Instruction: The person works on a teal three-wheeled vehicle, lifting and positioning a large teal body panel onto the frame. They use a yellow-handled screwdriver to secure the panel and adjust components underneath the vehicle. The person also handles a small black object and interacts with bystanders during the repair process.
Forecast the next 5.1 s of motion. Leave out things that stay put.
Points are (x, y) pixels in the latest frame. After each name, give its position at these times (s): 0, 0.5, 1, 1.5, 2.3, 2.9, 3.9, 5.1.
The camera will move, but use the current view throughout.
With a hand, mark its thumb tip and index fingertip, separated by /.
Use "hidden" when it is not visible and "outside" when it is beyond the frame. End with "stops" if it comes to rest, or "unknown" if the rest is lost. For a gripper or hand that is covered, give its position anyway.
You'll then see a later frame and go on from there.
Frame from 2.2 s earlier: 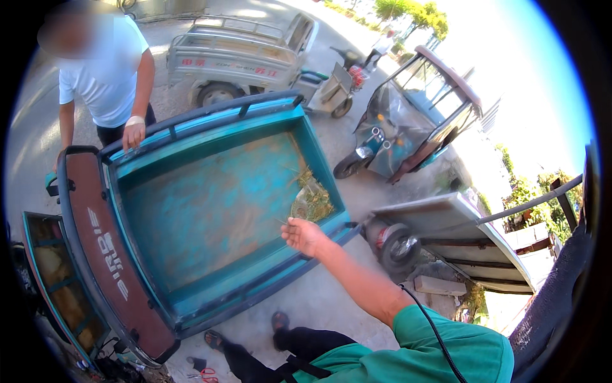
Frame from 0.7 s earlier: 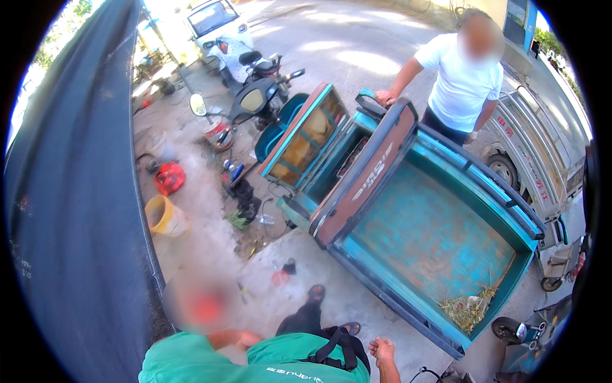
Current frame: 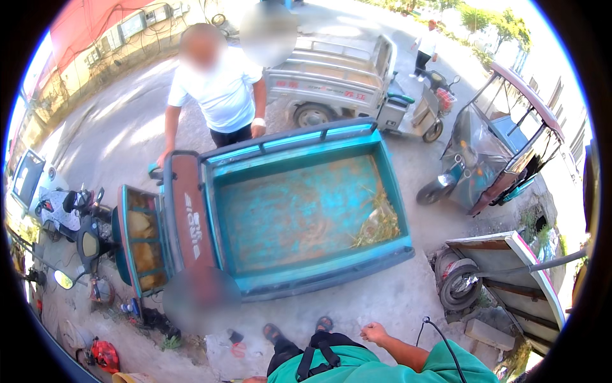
left hand: outside (277, 370)/(276, 369) outside (282, 381)/(284, 375) (306, 365)/(301, 357) (301, 374)/(297, 369) outside (233, 377)/(250, 375)

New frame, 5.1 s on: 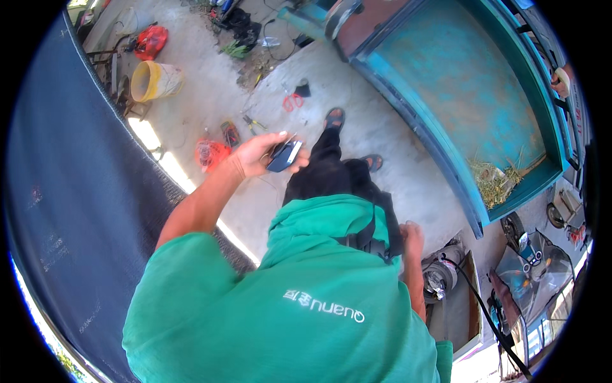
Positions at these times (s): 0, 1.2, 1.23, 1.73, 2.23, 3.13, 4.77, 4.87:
keys with black fob: (283, 155) (389, 25) (390, 5) hidden hidden hidden hidden hidden
left hand: (285, 132)/(302, 144) outside/(371, 0) outside unknown
right hand: (409, 220)/(406, 220) (429, 27)/(431, 32) (430, 16)/(431, 21) outside outside stops

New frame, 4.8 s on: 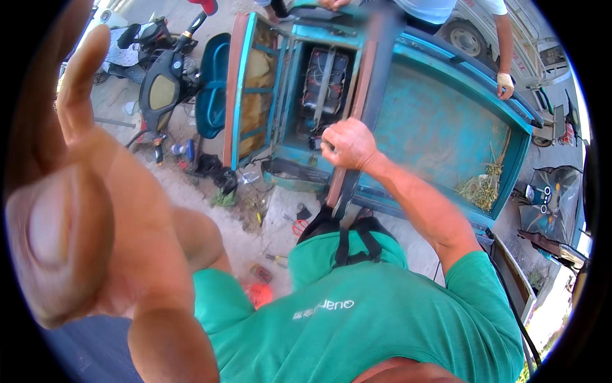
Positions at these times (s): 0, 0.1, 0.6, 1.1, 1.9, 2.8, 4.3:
keys with black fob: hidden hidden hidden hidden hidden (228, 30) outside
right hand: (327, 147)/(332, 144) (326, 147)/(332, 144) (325, 147)/(331, 144) (323, 149)/(330, 146) (342, 84)/(349, 84) (334, 88)/(339, 84) (337, 85)/(346, 84)

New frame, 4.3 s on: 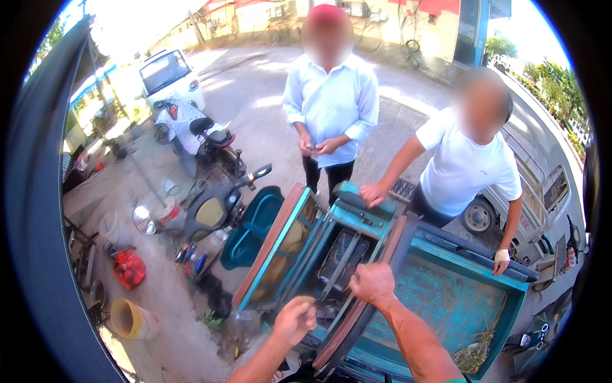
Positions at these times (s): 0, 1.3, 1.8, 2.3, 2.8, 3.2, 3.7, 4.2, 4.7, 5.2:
left hand: (308, 306)/(314, 302) (272, 382)/outside outside outside outside outside outside outside outside outside

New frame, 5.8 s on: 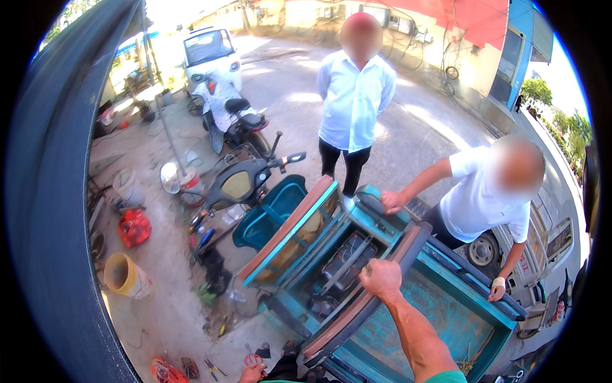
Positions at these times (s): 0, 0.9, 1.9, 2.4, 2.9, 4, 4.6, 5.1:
left hand: (261, 366)/(263, 373) (264, 368)/(268, 364) (267, 366)/(270, 363) (272, 362)/(276, 362) (264, 356)/(271, 362) (272, 359)/(278, 359) (274, 365)/(277, 362) (280, 363)/(286, 364)

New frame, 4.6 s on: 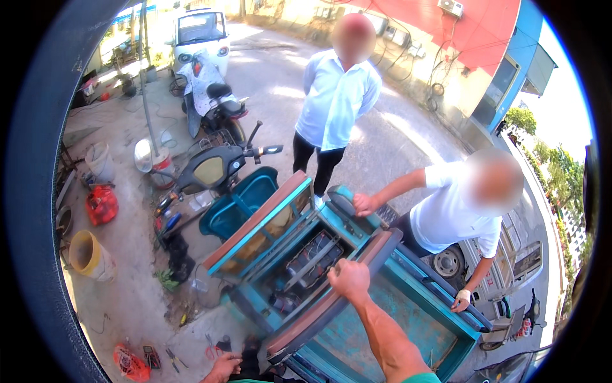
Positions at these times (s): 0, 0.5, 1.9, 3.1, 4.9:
left hand: (237, 360)/(239, 357) (243, 359)/(248, 360) (229, 377)/(232, 378) outside outside

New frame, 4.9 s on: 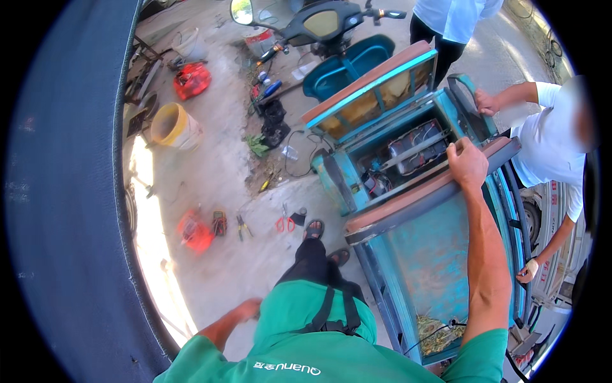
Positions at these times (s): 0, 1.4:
left hand: (264, 307)/(267, 309) (229, 296)/(239, 294)

